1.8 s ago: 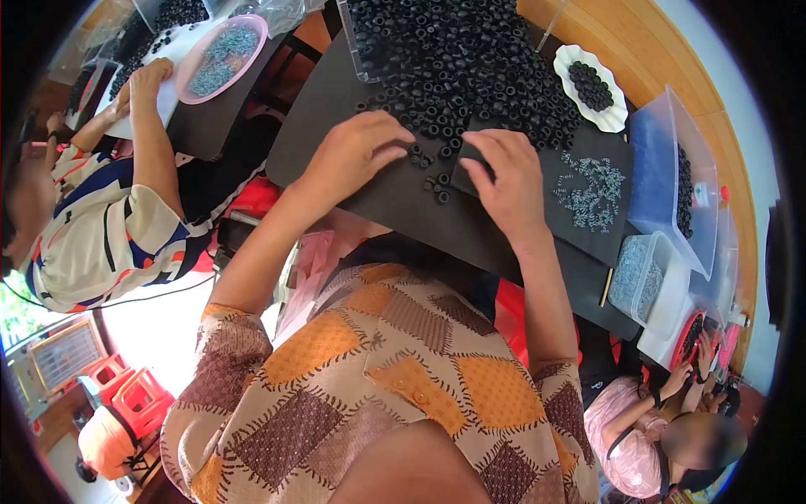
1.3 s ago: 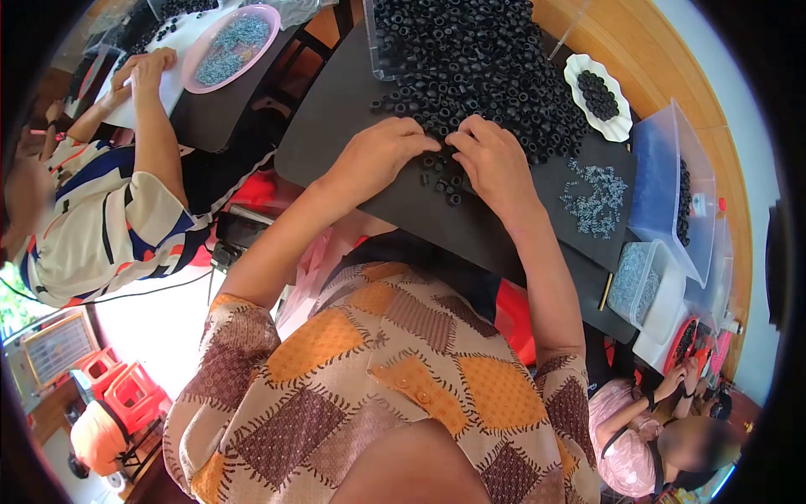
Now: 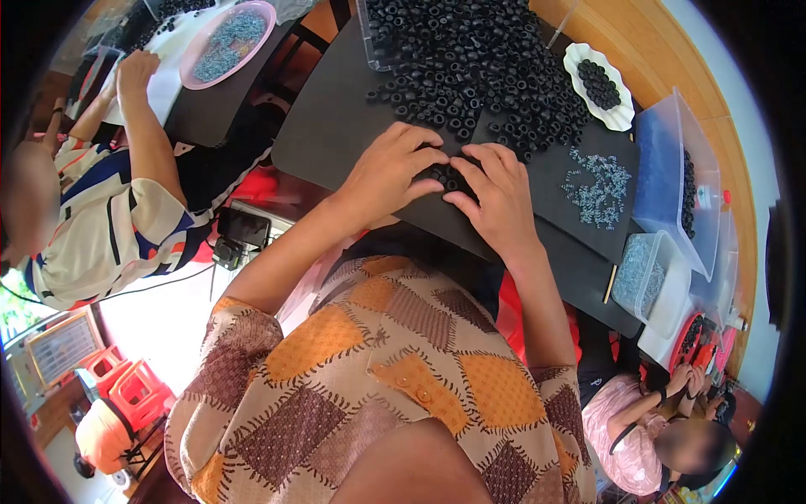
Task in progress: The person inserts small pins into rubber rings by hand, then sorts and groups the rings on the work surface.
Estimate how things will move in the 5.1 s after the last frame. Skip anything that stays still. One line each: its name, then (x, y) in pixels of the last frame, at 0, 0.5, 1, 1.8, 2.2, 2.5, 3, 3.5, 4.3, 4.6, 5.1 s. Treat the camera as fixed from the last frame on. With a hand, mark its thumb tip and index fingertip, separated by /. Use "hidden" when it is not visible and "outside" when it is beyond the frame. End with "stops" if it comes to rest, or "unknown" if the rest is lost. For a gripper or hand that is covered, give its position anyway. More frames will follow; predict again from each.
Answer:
handful of black rubber rings: (446, 178) (433, 169) (448, 167) (534, 143) (512, 135) hidden hidden hidden hidden hidden hidden
left hand: (434, 183)/(445, 156) (413, 164)/(422, 142) (414, 139)/(420, 123) (484, 133)/(493, 116) (410, 99)/(422, 85) (406, 103)/(415, 91) (400, 122)/(413, 105) (395, 120)/(405, 103) (412, 134)/(422, 118) (499, 160)/(512, 145) (412, 119)/(420, 102)
right hand: (453, 196)/(457, 160) (431, 189)/(433, 158) (434, 189)/(432, 175) (527, 142)/(531, 130) (531, 140)/(534, 121) (472, 120)/(470, 99) (438, 98)/(431, 83) (426, 101)/(421, 94) (527, 125)/(530, 111) (545, 149)/(545, 133) (487, 123)/(488, 110)

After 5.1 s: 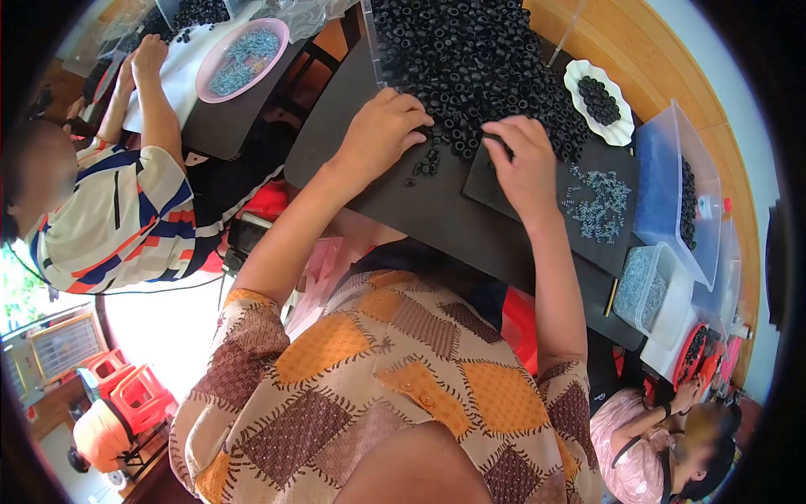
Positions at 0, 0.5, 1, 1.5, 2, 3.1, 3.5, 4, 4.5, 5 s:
left hand: (418, 137)/(426, 122) (457, 197)/(465, 184) (495, 200)/(506, 188) (391, 130)/(389, 106) (405, 136)/(407, 115) (407, 146)/(407, 128) (457, 215)/(463, 200) (513, 202)/(522, 187) (406, 119)/(408, 98) (439, 105)/(446, 71)
right hand: (489, 141)/(489, 129) (446, 127)/(446, 115) (470, 106)/(474, 93) (552, 158)/(555, 143) (461, 134)/(454, 118) (449, 135)/(440, 125) (449, 131)/(440, 122) (543, 147)/(546, 130) (554, 152)/(558, 138) (491, 116)/(484, 91)

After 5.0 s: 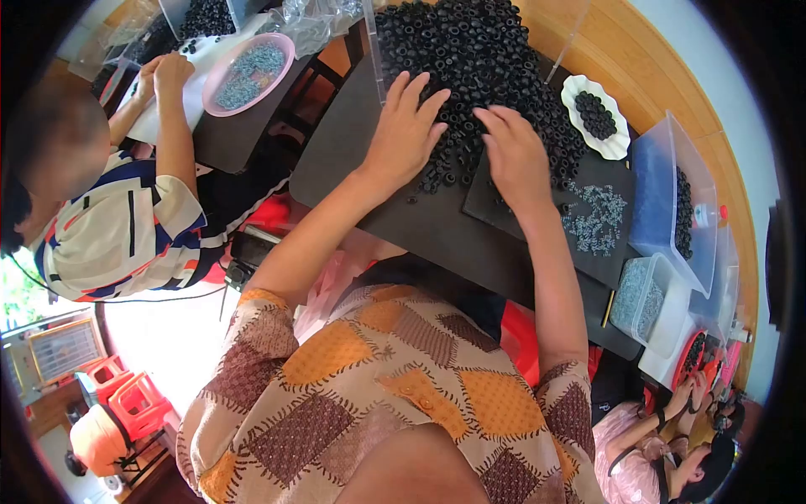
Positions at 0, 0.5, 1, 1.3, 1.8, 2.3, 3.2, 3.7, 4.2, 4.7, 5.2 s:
left hand: (440, 125)/(448, 92) (458, 133)/(462, 94) (374, 130)/(372, 109) (394, 138)/(389, 113) (410, 143)/(404, 116) (405, 141)/(399, 118) (400, 142)/(394, 123) (388, 124)/(358, 96) (371, 117)/(361, 89) (382, 117)/(376, 92) (394, 115)/(375, 87)
right hand: (490, 135)/(483, 111) (456, 81)/(441, 70) (423, 89)/(407, 79) (437, 102)/(416, 95) (446, 97)/(417, 87) (434, 103)/(413, 93) (399, 47)/(381, 41) (403, 74)/(393, 69) (394, 18)/(383, 8) (383, 48)/(386, 47) (402, 80)/(395, 81)

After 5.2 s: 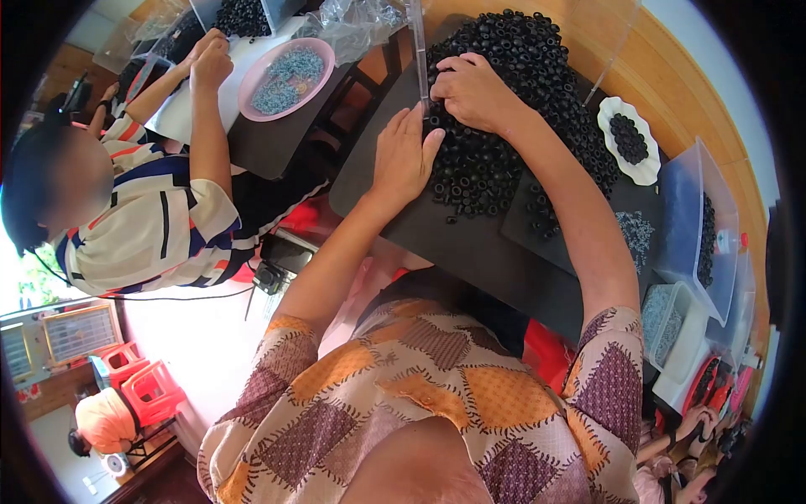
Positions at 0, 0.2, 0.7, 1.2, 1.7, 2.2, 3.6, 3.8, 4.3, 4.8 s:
pile of black rubber rings: (511, 116) (510, 117) (510, 123) (509, 131) (506, 158) (517, 159) (517, 159) (517, 159) (523, 151) (518, 142)
left hand: (439, 134)/(419, 103) (443, 136)/(417, 101) (446, 143)/(416, 106) (448, 160)/(424, 124) (439, 162)/(432, 128) (427, 219)/(417, 168) (443, 233)/(446, 219) (441, 233)/(444, 218) (476, 215)/(479, 199) (502, 162)/(509, 144)
right hand: (446, 98)/(439, 98) (455, 109)/(446, 111) (460, 139)/(456, 135) (472, 156)/(466, 140) (469, 247)/(467, 213) (570, 266)/(572, 258) (462, 224)/(457, 216) (457, 223)/(456, 215) (521, 207)/(524, 193) (572, 196)/(580, 181)

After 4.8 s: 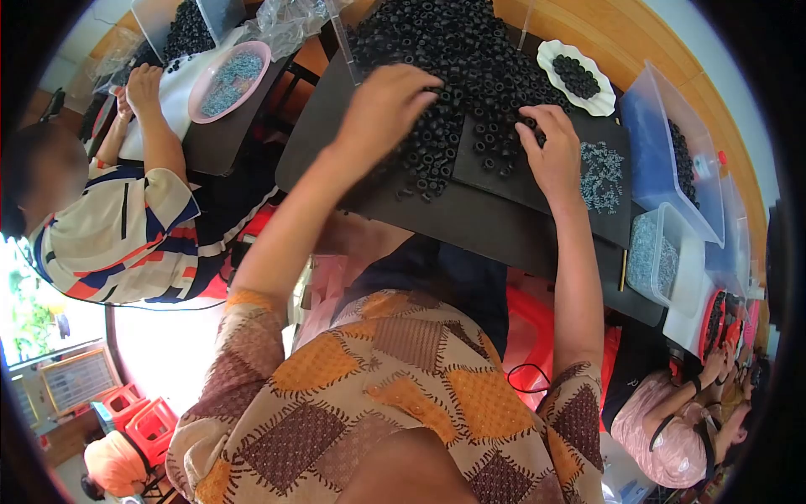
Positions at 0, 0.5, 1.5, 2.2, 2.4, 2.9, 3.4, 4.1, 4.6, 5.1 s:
left hand: (432, 100)/(435, 81) (439, 137)/(445, 96) (459, 88)/(446, 93) (534, 79)/(532, 89) (480, 53)/(484, 51) (421, 99)/(428, 84) (446, 106)/(453, 96) (439, 97)/(444, 86) (409, 127)/(417, 112) (422, 140)/(431, 126)
right hand: (519, 125)/(523, 109) (528, 121)/(536, 99) (525, 122)/(533, 103) (541, 120)/(541, 108) (548, 122)/(545, 109) (528, 117)/(526, 100) (562, 112)/(559, 101) (542, 122)/(539, 112) (531, 122)/(528, 112) (526, 123)/(522, 112)

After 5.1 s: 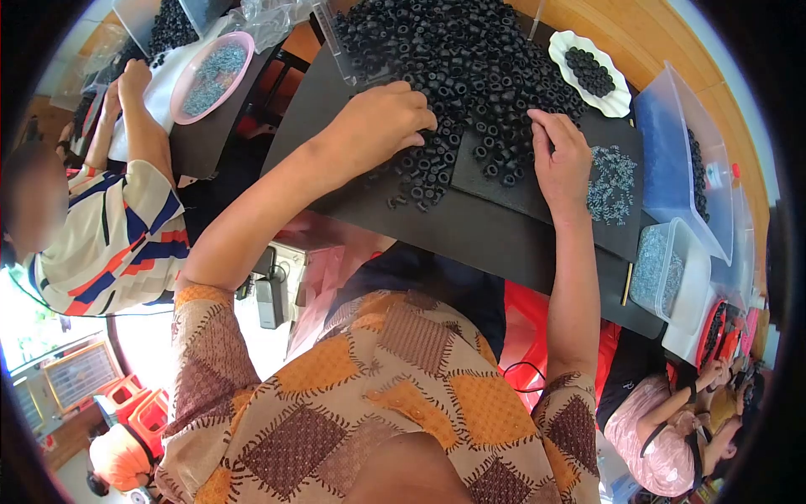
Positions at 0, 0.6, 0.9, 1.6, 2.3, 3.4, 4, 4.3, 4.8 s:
left hand: (418, 142)/(428, 126) (452, 127)/(461, 117) (446, 143)/(458, 134) (472, 116)/(478, 100) (449, 117)/(451, 110) (414, 176)/(421, 160) (409, 173)/(416, 156) (474, 142)/(480, 119) (385, 166)/(396, 151)
right hand: (536, 125)/(532, 113) (539, 125)/(536, 112) (535, 126)/(531, 114) (538, 125)/(534, 113) (532, 125)/(528, 114) (452, 192)/(451, 175) (455, 177)/(454, 158) (518, 124)/(522, 109) (439, 183)/(429, 169)

